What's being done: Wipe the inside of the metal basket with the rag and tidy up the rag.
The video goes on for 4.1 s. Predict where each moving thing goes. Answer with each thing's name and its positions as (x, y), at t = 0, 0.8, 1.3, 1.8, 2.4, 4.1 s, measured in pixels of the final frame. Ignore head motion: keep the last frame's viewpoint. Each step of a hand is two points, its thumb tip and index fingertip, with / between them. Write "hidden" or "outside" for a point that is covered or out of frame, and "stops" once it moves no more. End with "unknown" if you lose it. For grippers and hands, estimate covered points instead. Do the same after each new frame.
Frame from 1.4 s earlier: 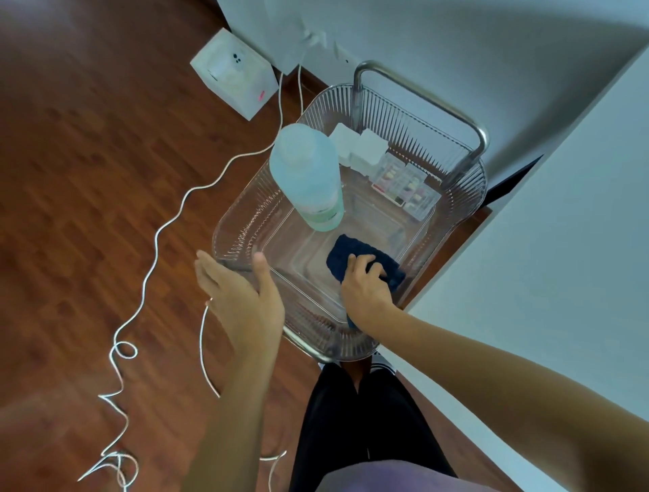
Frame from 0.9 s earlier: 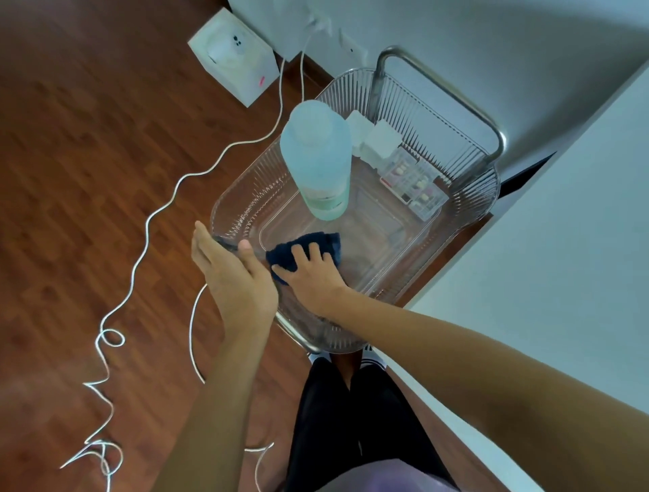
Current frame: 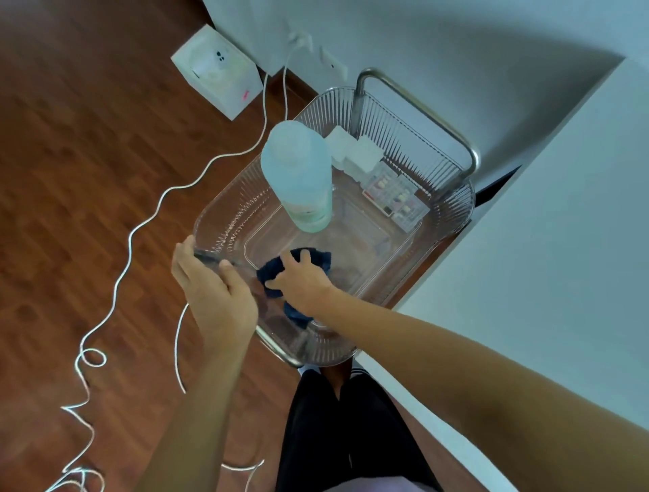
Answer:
dark blue rag: (294, 279) (330, 308) (475, 357) (544, 403) (490, 378) (479, 374)
light blue bottle: (299, 178) (299, 178) (299, 178) (299, 178) (299, 178) (224, 231)
left hand: (219, 260)/(188, 236) (229, 260)/(193, 237) (459, 336)/(449, 324) (527, 403)/(525, 387) (452, 385)/(492, 335) (227, 221)/(184, 203)
right hand: (289, 287)/(271, 277) (344, 297)/(319, 286) (573, 301)/(459, 291) (612, 422)/(576, 399) (528, 415)/(546, 371) (269, 233)/(250, 215)

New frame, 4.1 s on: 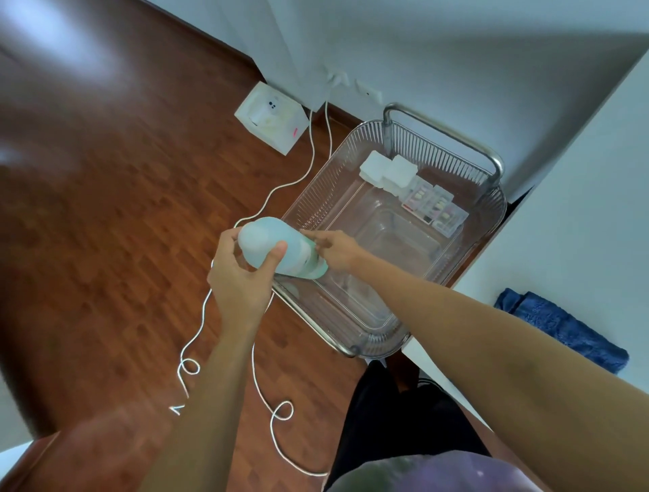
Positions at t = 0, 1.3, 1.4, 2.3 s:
clear basket cart with metal handles: (385, 235) (379, 240) (380, 242) (373, 241)
right hand: (319, 249)/(302, 235) (492, 168)/(474, 125) (490, 173)/(475, 124) (493, 196)/(494, 148)

